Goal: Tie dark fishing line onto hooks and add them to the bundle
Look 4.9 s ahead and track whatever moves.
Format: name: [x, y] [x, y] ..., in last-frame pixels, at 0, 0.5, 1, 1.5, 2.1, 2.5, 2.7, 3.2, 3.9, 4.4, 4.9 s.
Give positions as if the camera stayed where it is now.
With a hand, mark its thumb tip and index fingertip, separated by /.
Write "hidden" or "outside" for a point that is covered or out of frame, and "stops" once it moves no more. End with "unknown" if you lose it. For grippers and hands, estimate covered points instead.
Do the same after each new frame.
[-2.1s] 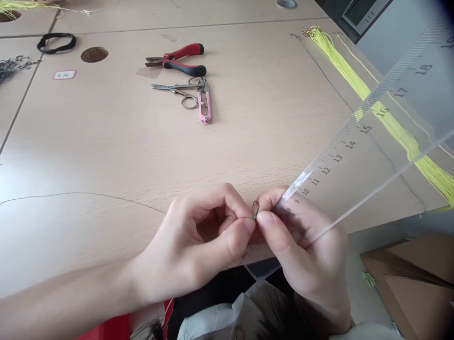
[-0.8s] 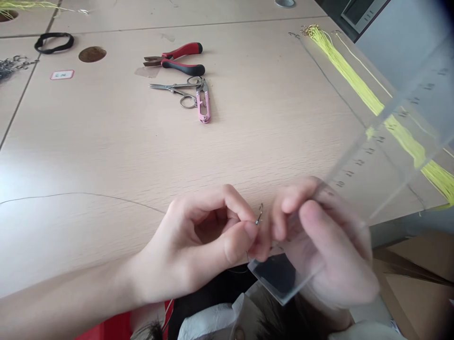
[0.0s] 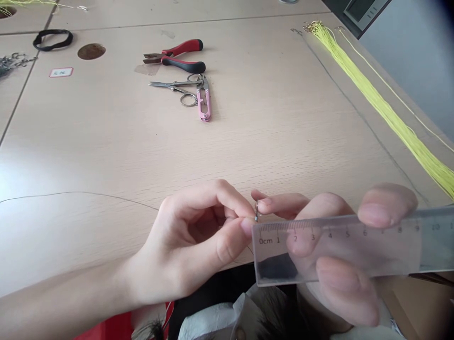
left hand: [256, 223]/[257, 240] [258, 230]/[256, 250] [258, 231]/[258, 250] [257, 233]/[255, 255] [261, 232]/[255, 254] [260, 232]/[258, 254] [262, 234]/[256, 253] [261, 236]/[256, 254] [261, 235]/[254, 255] [259, 236]/[259, 255] [261, 235]/[259, 258]
right hand: [325, 265]/[382, 227] [325, 250]/[370, 223] [327, 251]/[380, 224] unknown

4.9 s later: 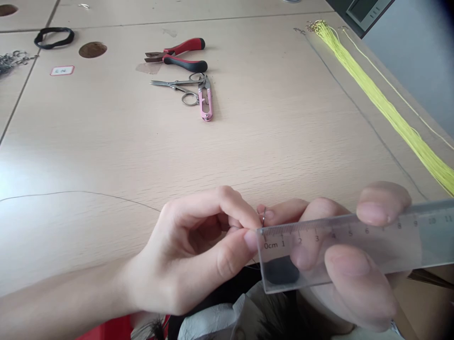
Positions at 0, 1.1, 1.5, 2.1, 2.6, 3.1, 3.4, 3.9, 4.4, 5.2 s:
fishing hook with dark line: [264, 219] [262, 224] [264, 220] [264, 220] [264, 221] [264, 221] [264, 222] [263, 225] [216, 162] [208, 163]
left hand: [265, 238]/[264, 262] [261, 240]/[262, 257] [264, 241]/[263, 261] [264, 239]/[258, 262] [264, 242]/[258, 262] [263, 239]/[260, 259] [263, 241]/[262, 262] [259, 234]/[259, 254] [217, 167]/[210, 191] [212, 168]/[204, 194]

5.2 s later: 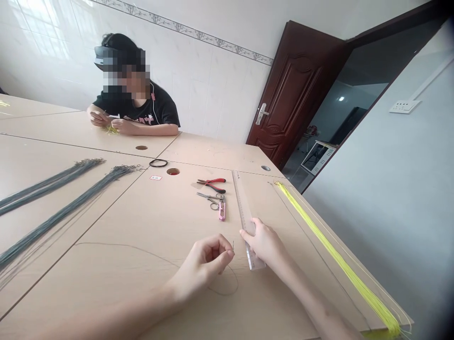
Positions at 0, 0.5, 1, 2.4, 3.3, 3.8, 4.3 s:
fishing hook with dark line: [233, 247] [227, 239] [228, 243] [235, 249] [233, 251] [234, 253] [233, 255]
left hand: [235, 250]/[227, 263] [228, 242]/[222, 251] [224, 250]/[223, 257] [230, 254]/[228, 262] [232, 257]/[231, 260] stops
right hand: [244, 230]/[250, 226] [231, 226]/[239, 242] [228, 239]/[231, 250] [240, 247]/[239, 251] [236, 253]/[238, 257] [234, 252]/[239, 264] [236, 253]/[236, 260]

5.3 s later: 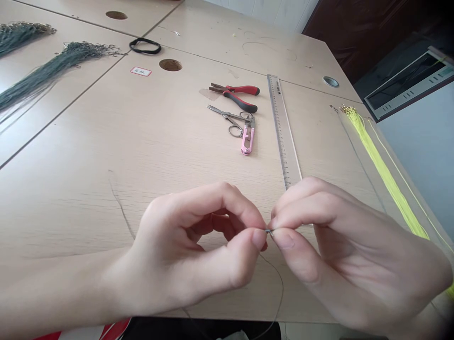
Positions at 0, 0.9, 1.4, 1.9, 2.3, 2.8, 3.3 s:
fishing hook with dark line: [269, 231] [267, 231] [267, 231] [267, 232] [266, 232] [266, 232] [268, 219]
left hand: [263, 239]/[267, 249] [258, 242]/[259, 247] [258, 239]/[262, 252] [261, 239]/[261, 253] [258, 241]/[259, 254] [262, 240]/[259, 252] [261, 221]/[254, 238]
right hand: [275, 229]/[278, 250] [271, 229]/[272, 246] [272, 232]/[273, 246] [274, 230]/[276, 246] [271, 232]/[273, 246] [273, 231]/[273, 244] [286, 221]/[269, 219]

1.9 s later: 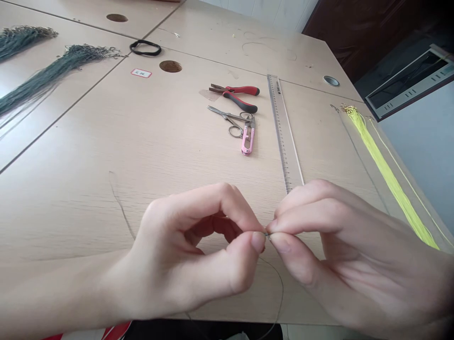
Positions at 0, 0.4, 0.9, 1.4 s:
fishing hook with dark line: [267, 235] [267, 235] [267, 234] [268, 222]
left hand: [262, 242]/[262, 257] [259, 244]/[260, 258] [262, 243]/[259, 255] [262, 223]/[255, 241]
right hand: [275, 233]/[277, 249] [272, 234]/[274, 249] [274, 233]/[274, 247] [287, 223]/[269, 222]

